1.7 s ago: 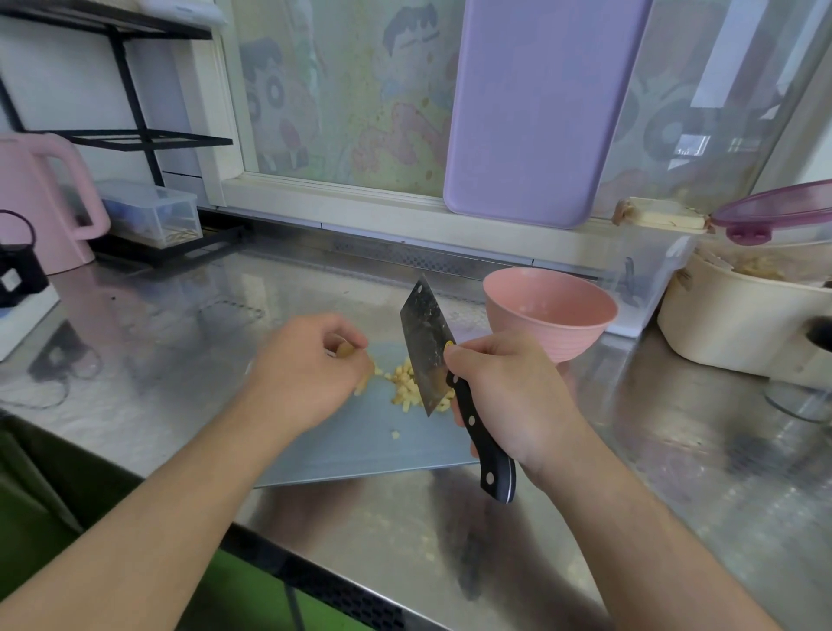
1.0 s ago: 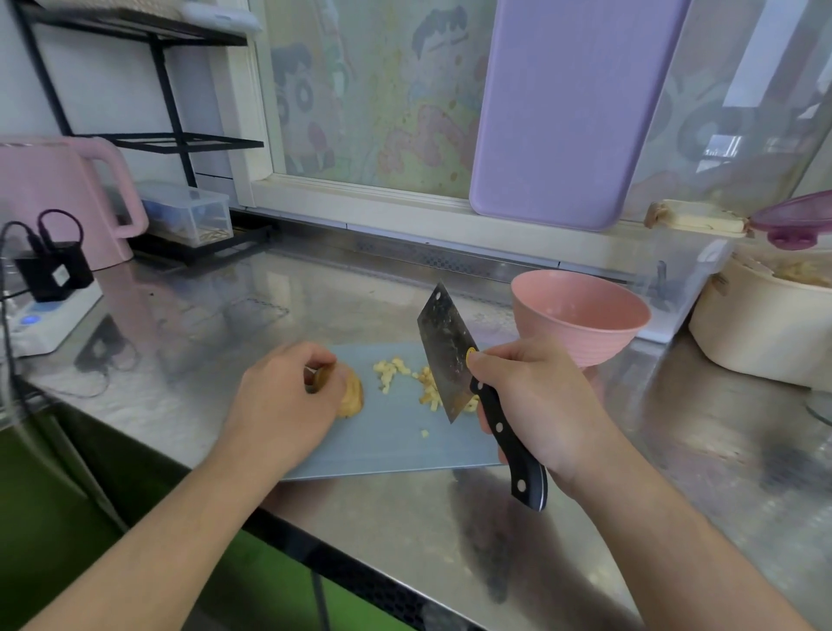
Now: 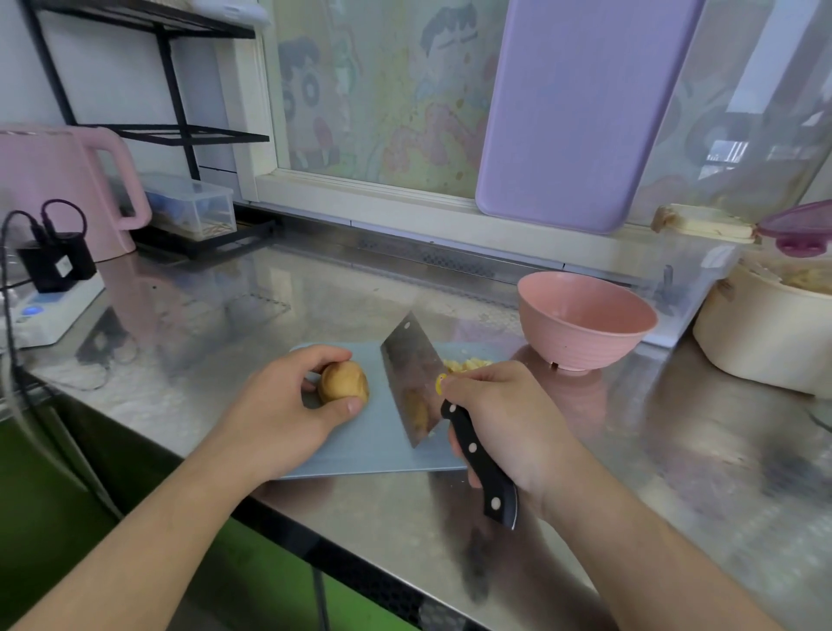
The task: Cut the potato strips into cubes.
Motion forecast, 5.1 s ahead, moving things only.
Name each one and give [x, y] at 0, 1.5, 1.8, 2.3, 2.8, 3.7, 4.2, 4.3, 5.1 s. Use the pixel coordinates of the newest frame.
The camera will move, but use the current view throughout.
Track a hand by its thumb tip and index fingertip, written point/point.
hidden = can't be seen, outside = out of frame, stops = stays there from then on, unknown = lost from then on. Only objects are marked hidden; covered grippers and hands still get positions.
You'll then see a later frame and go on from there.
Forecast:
black-handled cleaver: [443, 406] [457, 406] [462, 409] [468, 401] [455, 401] [449, 396] [450, 402] [454, 404] [433, 402]
potato chunk: [343, 384] [394, 403] stops
left hand: [358, 397]/[351, 352] [394, 413]/[400, 382] [405, 423]/[396, 379] [400, 418]/[390, 378] [400, 416]/[400, 376] [397, 407]/[398, 379] [398, 409]/[399, 379] [398, 407]/[399, 378] [399, 409]/[399, 385]
right hand: [444, 391]/[448, 418] [462, 382]/[470, 423] [472, 390]/[486, 427] [475, 382]/[491, 416] [459, 389]/[480, 425] [456, 374]/[465, 427] [458, 384]/[469, 432] [458, 386]/[470, 434] [431, 385]/[434, 419]

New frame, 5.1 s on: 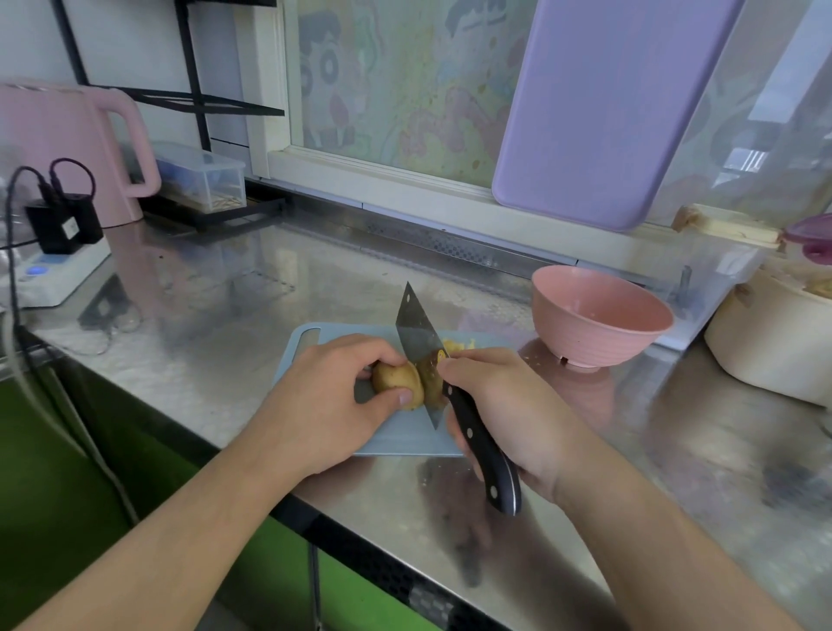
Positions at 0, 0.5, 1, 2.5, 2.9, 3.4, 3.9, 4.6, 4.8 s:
black-handled cleaver: [445, 386] [454, 384] [465, 375] [463, 376] [455, 381] [456, 392] [442, 388] [462, 370] [464, 369]
right hand: [443, 370]/[444, 404] [452, 371]/[461, 393] [461, 357]/[472, 390] [456, 342]/[493, 413] [449, 353]/[463, 400] [456, 367]/[481, 423] [436, 362]/[449, 404] [458, 346]/[476, 392] [460, 346]/[477, 389]

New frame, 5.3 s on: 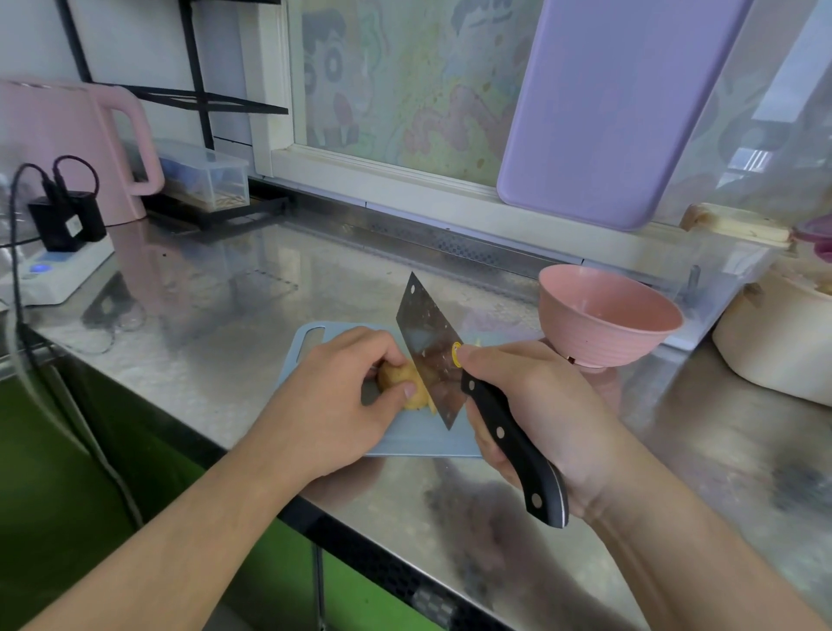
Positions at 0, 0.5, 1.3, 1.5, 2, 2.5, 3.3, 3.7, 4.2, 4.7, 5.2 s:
black-handled cleaver: [464, 381] [450, 399] [455, 384] [462, 380] [466, 378] [469, 380] [483, 383] [495, 377] [477, 366] [464, 373] [454, 384]
left hand: [410, 385]/[401, 374] [413, 387]/[405, 374] [414, 385]/[402, 374] [410, 385]/[402, 374] [411, 383]/[401, 377] [410, 384]/[402, 377] [410, 382]/[405, 372] [411, 380]/[416, 356] [405, 377]/[404, 369] [405, 382]/[398, 374] [407, 382]/[400, 375]
right hand: [458, 353]/[494, 407] [439, 365]/[445, 402] [447, 366]/[462, 394] [454, 358]/[489, 397] [459, 360]/[488, 393] [468, 363]/[484, 409] [474, 379]/[502, 404] [491, 378]/[516, 397] [483, 361]/[485, 386] [470, 366]/[471, 386] [457, 359]/[453, 407]

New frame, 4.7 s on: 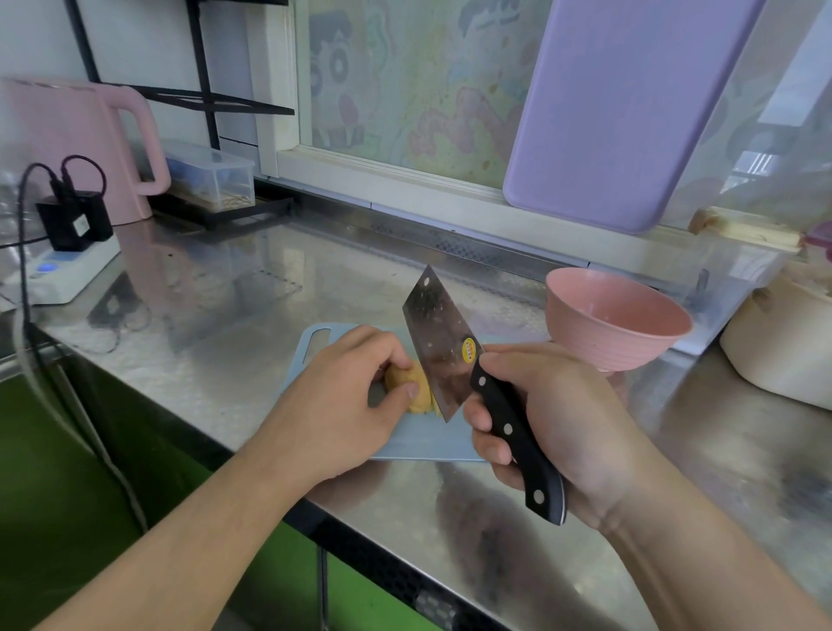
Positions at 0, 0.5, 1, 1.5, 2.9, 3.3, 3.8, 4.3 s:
black-handled cleaver: [473, 377] [463, 388] [459, 391] [459, 403] [469, 389] [475, 386] [477, 385] [487, 378]
right hand: [479, 370]/[480, 390] [466, 363]/[463, 411] [464, 366]/[465, 423] [469, 381]/[475, 428] [462, 382]/[499, 426] [470, 376]/[510, 429] [479, 403]/[518, 437] [489, 400]/[522, 431]

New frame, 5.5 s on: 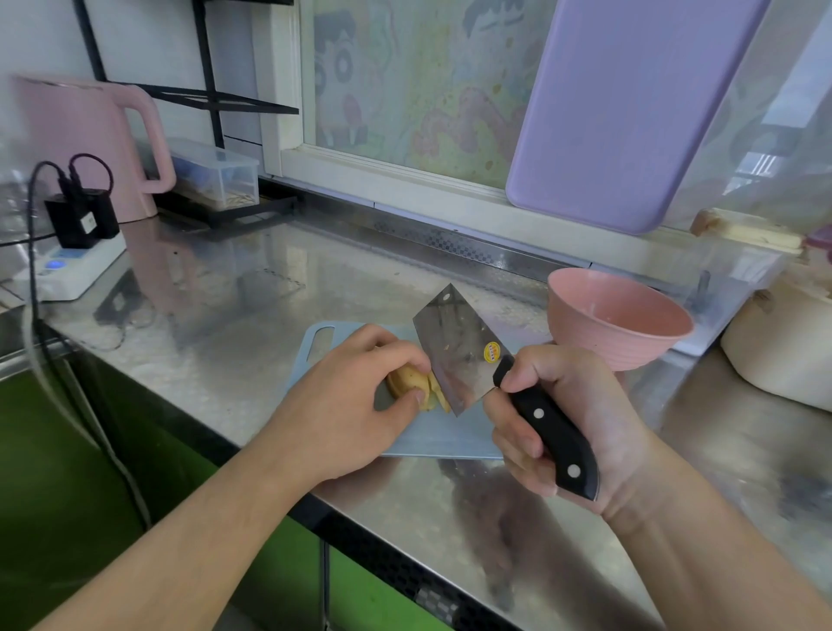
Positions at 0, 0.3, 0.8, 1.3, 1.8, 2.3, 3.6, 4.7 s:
black-handled cleaver: [495, 373] [501, 373] [507, 372] [473, 378] [470, 382] [474, 397] [459, 395] [460, 389]
left hand: [421, 391]/[430, 374] [420, 390]/[431, 375] [424, 389]/[423, 366] [415, 380]/[409, 379] [411, 376]/[408, 379] stops
right hand: [508, 392]/[534, 425] [515, 385]/[539, 409] [510, 387]/[527, 415] [478, 356]/[495, 411] [470, 358]/[492, 411] [474, 374]/[509, 427] [450, 378]/[462, 402] [454, 358]/[473, 409]

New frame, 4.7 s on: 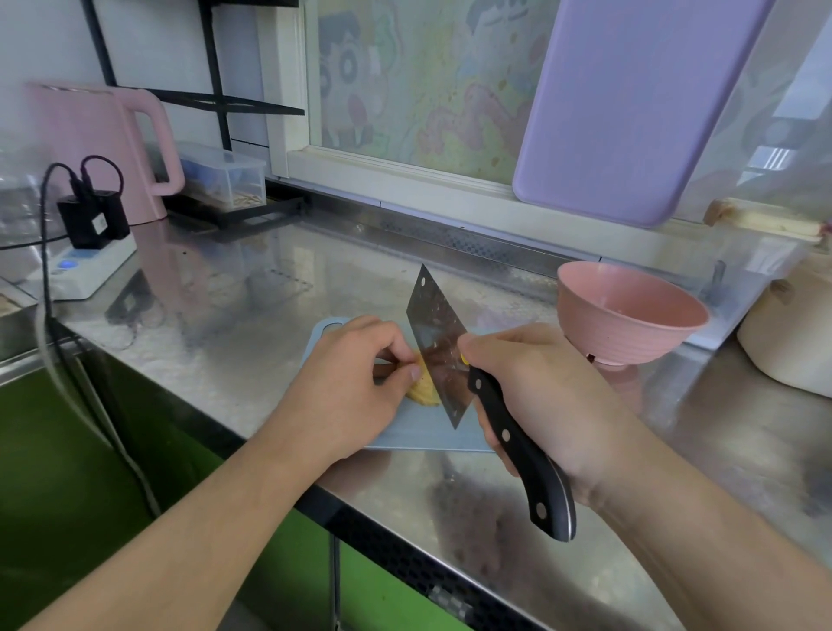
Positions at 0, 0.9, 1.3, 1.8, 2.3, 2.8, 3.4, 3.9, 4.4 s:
black-handled cleaver: [469, 380] [445, 381] [467, 371] [464, 373] [458, 382] [454, 398] [451, 386] [468, 378] [459, 381]
right hand: [463, 349]/[483, 400] [438, 346]/[440, 392] [463, 340]/[474, 385] [464, 341]/[487, 394] [455, 341]/[481, 402] [451, 357]/[474, 410] [449, 357]/[464, 402] [463, 357]/[495, 392] [459, 355]/[472, 404]

